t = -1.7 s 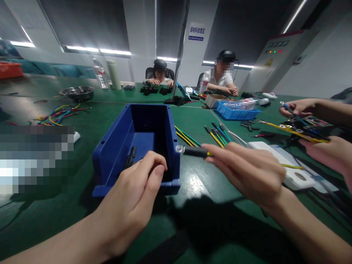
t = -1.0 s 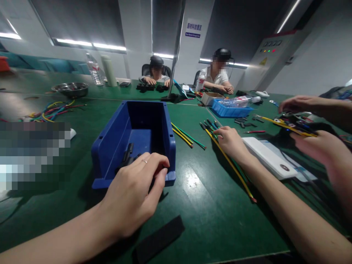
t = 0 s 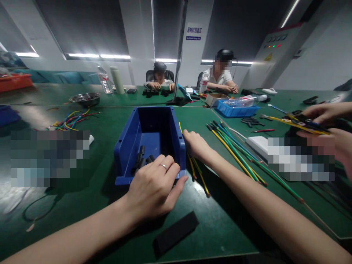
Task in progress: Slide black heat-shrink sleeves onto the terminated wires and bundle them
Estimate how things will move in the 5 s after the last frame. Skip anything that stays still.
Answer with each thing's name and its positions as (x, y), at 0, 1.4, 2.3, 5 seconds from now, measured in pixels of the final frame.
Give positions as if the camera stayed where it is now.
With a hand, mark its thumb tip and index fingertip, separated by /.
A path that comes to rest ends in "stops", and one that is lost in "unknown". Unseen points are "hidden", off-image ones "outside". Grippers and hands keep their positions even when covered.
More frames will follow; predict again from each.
blue wire with ring terminal: hidden (189, 149) hidden (185, 134)
short green-yellow wire with ring terminal: (189, 159) (184, 149) stops
long green-yellow wire: (196, 164) (188, 184) stops
left hand: (184, 177)/(177, 177) (184, 177)/(179, 177) (183, 177)/(178, 176) (189, 232)/(205, 217)
right hand: (178, 144)/(181, 139) (187, 151)/(185, 149) (181, 161)/(174, 155) (179, 149)/(177, 138)

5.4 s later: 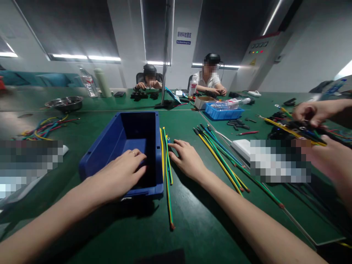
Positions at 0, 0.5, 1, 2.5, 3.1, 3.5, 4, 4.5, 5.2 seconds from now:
blue wire with ring terminal: (169, 141) (170, 154) (173, 154) (183, 145) (169, 158) (171, 160) (165, 168) (166, 172) (162, 173)
black heat-shrink sleeve: hidden hidden hidden (132, 160) (133, 168) (136, 170) (140, 175) (141, 176) (146, 179)
left hand: (144, 162)/(146, 159) (145, 171)/(149, 173) (148, 164)/(152, 167) (136, 166)/(136, 151) (139, 171)/(142, 161) (143, 174)/(144, 163) (146, 179)/(148, 169) (146, 180)/(150, 171) (150, 185)/(153, 175)
right hand: (169, 153)/(168, 145) (170, 161)/(167, 156) (178, 156)/(177, 158) (179, 143)/(181, 146) (167, 154)/(172, 161) (167, 157)/(173, 164) (165, 164)/(170, 172) (164, 165)/(172, 178) (160, 165)/(168, 175)

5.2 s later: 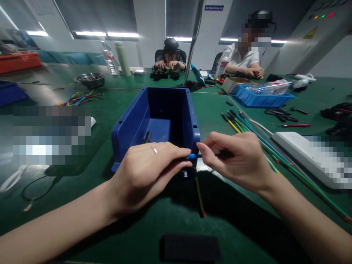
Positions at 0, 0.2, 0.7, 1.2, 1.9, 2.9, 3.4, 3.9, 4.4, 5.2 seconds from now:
blue wire with ring terminal: (203, 155) (204, 157) (207, 152) (204, 152) (205, 146) (210, 152) (214, 149) (208, 138) (209, 138) (208, 145)
black heat-shrink sleeve: (180, 159) (182, 160) (178, 155) (179, 154) (187, 148) (193, 152) (194, 148) (185, 138) (187, 141) (188, 146)
left hand: (185, 166)/(190, 156) (186, 167)/(191, 158) (187, 161)/(188, 149) (182, 152)/(184, 161) (185, 154)/(182, 134) (176, 147)/(173, 170) (173, 146)/(176, 165) (167, 135)/(169, 153) (171, 143)/(170, 156) (176, 148)/(172, 164)
right hand: (197, 146)/(206, 159) (198, 148)/(213, 164) (201, 140)/(225, 161) (203, 149)/(204, 157) (204, 145)/(207, 158) (190, 156)/(191, 149) (211, 140)/(204, 141) (206, 136)/(205, 140) (192, 151)/(203, 138) (191, 149)/(196, 146)

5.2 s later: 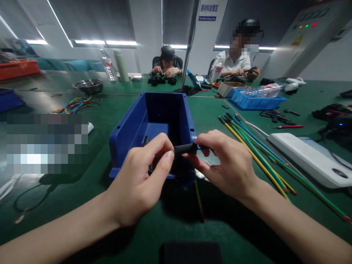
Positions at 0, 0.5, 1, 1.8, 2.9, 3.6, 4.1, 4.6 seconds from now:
yellow-green wire with black sleeve: (255, 158) (255, 158) (255, 158) (255, 158) hidden hidden (263, 168) (268, 167)
blue wire with ring terminal: (205, 147) (220, 147) (229, 142) (206, 144) (253, 125) (241, 134) (240, 130) (241, 128)
black heat-shrink sleeve: (185, 149) (193, 148) (198, 146) (188, 149) (216, 124) (227, 123) (230, 120) (231, 120)
left hand: (174, 151)/(170, 168) (176, 149)/(169, 171) (174, 149)/(167, 170) (177, 152)/(178, 168) (177, 161)/(181, 157) (187, 173)/(180, 178) (187, 171)/(180, 180) (187, 172)/(179, 181)
right hand: (188, 153)/(193, 150) (191, 153)/(191, 147) (195, 152)/(197, 146) (187, 158)/(190, 149) (234, 120)/(225, 131) (235, 135)/(227, 129) (233, 134)/(248, 128) (243, 135)/(250, 130)

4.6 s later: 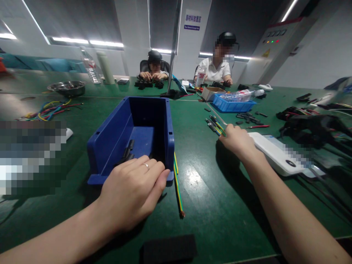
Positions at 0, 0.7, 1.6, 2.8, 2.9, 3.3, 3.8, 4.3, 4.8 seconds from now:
short green-yellow wire with ring terminal: (176, 161) (176, 154) (177, 145) (185, 138) (191, 136) (203, 128) (198, 129) (198, 138) (197, 142)
bunch of sleeved green and yellow wires: (234, 143) (242, 151) stops
left hand: (165, 173)/(160, 182) (170, 174)/(159, 167) (162, 172)/(165, 166) (171, 176)/(166, 171) (170, 175)/(165, 170) (168, 172)/(167, 168) (155, 144)/(153, 137) (149, 139)/(138, 126) (147, 139)/(134, 133)
right hand: (220, 135)/(227, 131) (173, 154)/(171, 141) (176, 152)/(177, 141) (194, 147)/(188, 142) (196, 144)/(189, 139) (196, 123)/(198, 129) (196, 127)/(193, 129) (194, 136)/(196, 146) (187, 140)/(196, 151)

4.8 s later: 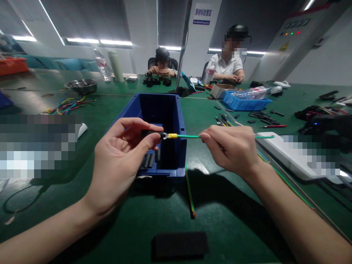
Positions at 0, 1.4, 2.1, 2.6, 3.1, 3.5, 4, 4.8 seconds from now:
short green-yellow wire with ring terminal: (216, 137) (212, 140) (215, 140) (211, 146) (214, 139) (214, 138) (214, 139) (214, 135)
black heat-shrink sleeve: (152, 135) (158, 139) (164, 143) (165, 149) (175, 137) stops
left hand: (161, 134)/(148, 128) (169, 139)/(157, 141) (174, 137)/(173, 144) (177, 141)/(176, 147) (166, 129)/(166, 134) (168, 135)/(168, 137) (171, 137)/(172, 141) (166, 134)/(168, 136)
right hand: (201, 136)/(209, 149) (199, 139)/(210, 153) (199, 132)/(212, 148) (191, 138)/(206, 153) (199, 131)/(211, 149) (200, 131)/(212, 147) (198, 133)/(211, 148) (194, 136)/(204, 142)

